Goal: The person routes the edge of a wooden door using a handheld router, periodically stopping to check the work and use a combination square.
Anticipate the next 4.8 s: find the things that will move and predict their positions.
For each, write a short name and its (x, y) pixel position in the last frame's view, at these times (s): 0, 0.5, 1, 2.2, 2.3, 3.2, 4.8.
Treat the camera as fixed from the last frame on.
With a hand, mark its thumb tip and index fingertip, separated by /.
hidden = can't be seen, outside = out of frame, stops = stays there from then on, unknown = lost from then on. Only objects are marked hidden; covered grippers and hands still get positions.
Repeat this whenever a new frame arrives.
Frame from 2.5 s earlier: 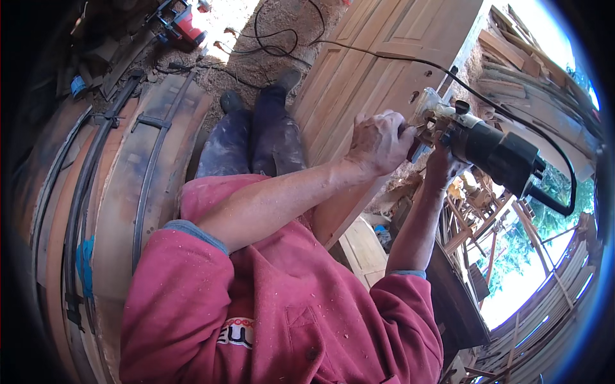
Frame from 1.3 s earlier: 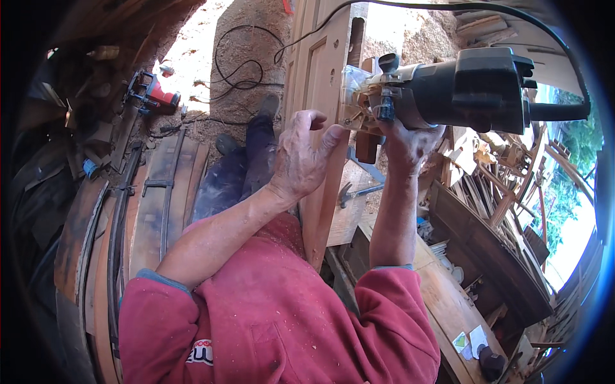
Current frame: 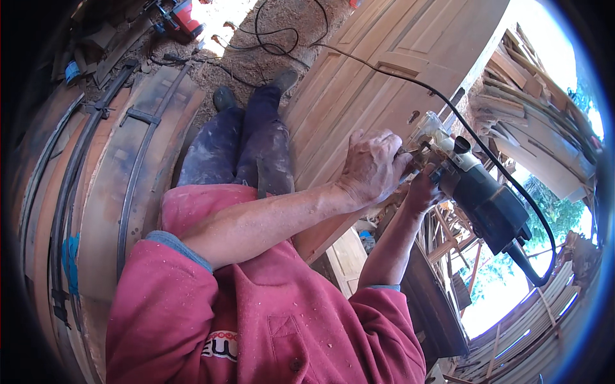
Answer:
corded handheld trim router with edge guide: (471, 186) (470, 186) (469, 189) (475, 185) (473, 188) (473, 189) (495, 129)
left hand: (406, 158)/(394, 154) (405, 160)/(393, 157) (405, 160)/(392, 159) (407, 163)/(393, 162) (407, 163)/(392, 163) (407, 163)/(392, 163) (543, 93)/(527, 70)
right hand: (432, 156)/(463, 148) (426, 159)/(461, 147) (436, 163)/(449, 146) (427, 161)/(460, 150) (430, 168)/(458, 148) (430, 166)/(463, 154) (494, 104)/(502, 93)

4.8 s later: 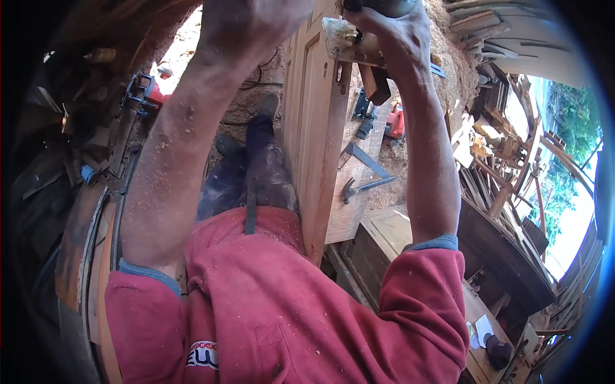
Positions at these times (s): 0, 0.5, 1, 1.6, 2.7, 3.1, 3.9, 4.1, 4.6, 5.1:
corded handheld trim router with edge guide: (373, 14) (386, 21) outside outside (334, 42) (179, 142) (164, 188) (161, 198) (196, 234) (195, 248)
claw hammer with black handle: (365, 186) (365, 186) (365, 186) (365, 186) (365, 186) (366, 202) (375, 185) (394, 170) (326, 79) (277, 97)
right hand: outside (357, 4)/outside (356, 20)/outside (350, 22)/outside (387, 53)/outside (381, 180)/(377, 185) (359, 182)/(357, 183) (379, 173)/(375, 165) (331, 165)/(352, 157) (297, 184)/(321, 174)

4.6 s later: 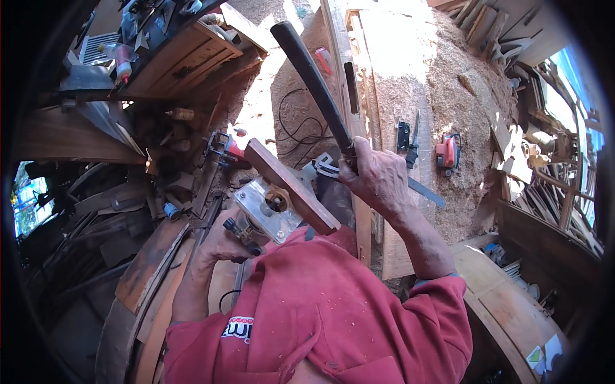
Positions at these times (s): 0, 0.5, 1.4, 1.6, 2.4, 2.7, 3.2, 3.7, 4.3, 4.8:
corded handheld trim router with edge guide: (261, 219) (260, 233) (218, 215) (215, 220) (253, 206) (249, 207) (231, 214) (228, 223) (232, 222) (236, 220)
claw hammer with black handle: (322, 104) (304, 121) (366, 137) (433, 166) (411, 231) (411, 231) hidden hidden hidden hidden
left hand: (260, 253)/(258, 211) (260, 269)/(262, 227) (215, 253)/(232, 211) (214, 249)/(219, 219) (230, 246)/(269, 214) (227, 243)/(272, 213) (214, 248)/(257, 219) (205, 257)/(244, 222) (207, 256)/(244, 217) (208, 257)/(241, 216)
right hand: (347, 159)/(359, 151) (330, 179)/(344, 169) (374, 188)/(395, 149) (412, 184)/(431, 170) (406, 185)/(396, 170) (357, 191)/(347, 185) (339, 208)/(332, 193) (332, 213)/(329, 199) (338, 207)/(335, 195) (341, 205)/(337, 195)

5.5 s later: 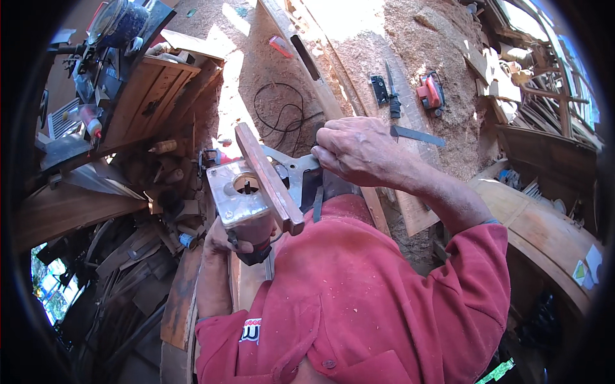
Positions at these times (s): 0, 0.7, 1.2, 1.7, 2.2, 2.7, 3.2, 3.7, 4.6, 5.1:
corded handheld trim router with edge guide: (243, 216) (191, 159) (223, 156) (244, 177) (260, 184) (282, 193) (287, 192) (216, 132) (328, 106) (330, 65)
claw hammer with black handle: hidden (413, 189) (418, 195) (462, 109) (377, 50) (371, 57) (423, 94) (430, 193) (417, 189) (417, 189)
left hand: (232, 264)/(246, 213) (240, 155)/(245, 125) (259, 137)/(269, 119) (239, 196)/(264, 166) (261, 236)/(275, 180) (281, 226)/(283, 178) (286, 224)/(278, 173) (186, 149)/(247, 124) (288, 87)/(367, 107) (273, 80)/(271, 48)
right hand: (317, 153)/(332, 149) (405, 166)/(396, 175) (412, 173)/(406, 176) (447, 124)/(439, 121) (392, 133)/(406, 103) (367, 142)/(385, 114) (388, 135)/(397, 134) (420, 179)/(414, 183) (338, 72)/(329, 65) (336, 84)/(355, 43)

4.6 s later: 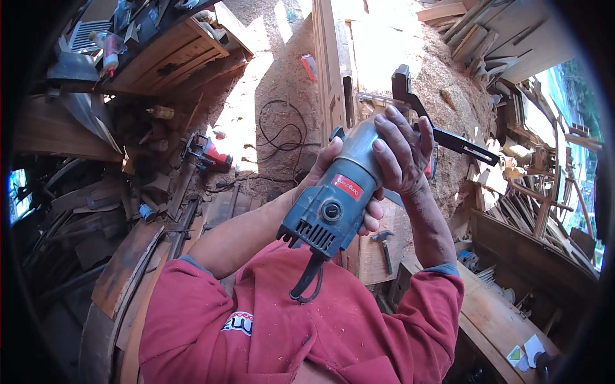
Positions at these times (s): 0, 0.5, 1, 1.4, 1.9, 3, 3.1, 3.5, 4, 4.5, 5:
corded handheld trim router with edge guide: (354, 173) (370, 137) (396, 106) (387, 96) (387, 103) (397, 121) (397, 123) (394, 121) (392, 114) (393, 123) (377, 83)
left hand: (325, 137)/(386, 189) (324, 134)/(337, 103) (388, 66)/(382, 60) (347, 195)/(338, 196) (361, 165)/(342, 147) (355, 150)/(350, 157) (354, 151)/(350, 156) (354, 148)/(350, 154) (353, 142)/(350, 149) (351, 149)/(347, 156) (356, 168)/(345, 161)
right hand: (373, 145)/(375, 142) (362, 147)/(397, 123) (362, 136)/(393, 108) (360, 117)/(376, 100) (360, 125)/(379, 101) (361, 139)/(385, 110) (361, 140)/(384, 112) (358, 136)/(380, 109) (357, 131)/(380, 104) (357, 140)/(384, 110) (351, 109)/(366, 88)

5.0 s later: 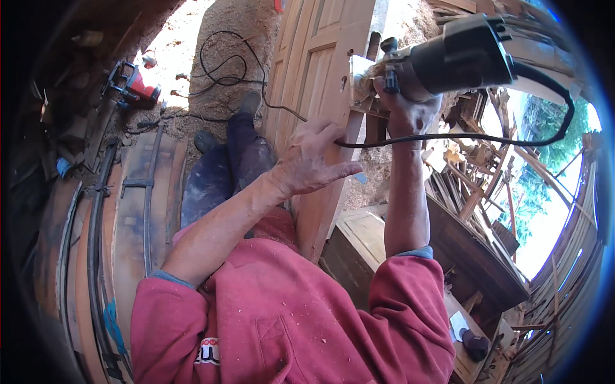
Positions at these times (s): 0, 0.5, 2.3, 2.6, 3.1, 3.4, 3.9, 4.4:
corded handheld trim router with edge guide: (428, 69) (484, 147) (437, 134) (441, 124) (435, 135) (436, 133) stops
left hand: (359, 161)/(340, 142) (359, 203)/(344, 189) (363, 133)/(349, 136) (366, 126)/(353, 130) (363, 136)/(351, 138) stops
right hand: (377, 81)/(405, 63) (446, 129)/(477, 125) (379, 130)/(409, 100) (386, 124)/(413, 93) (384, 130)/(407, 99) (383, 127)/(407, 97) (379, 128)/(415, 99) (385, 133)/(416, 99)

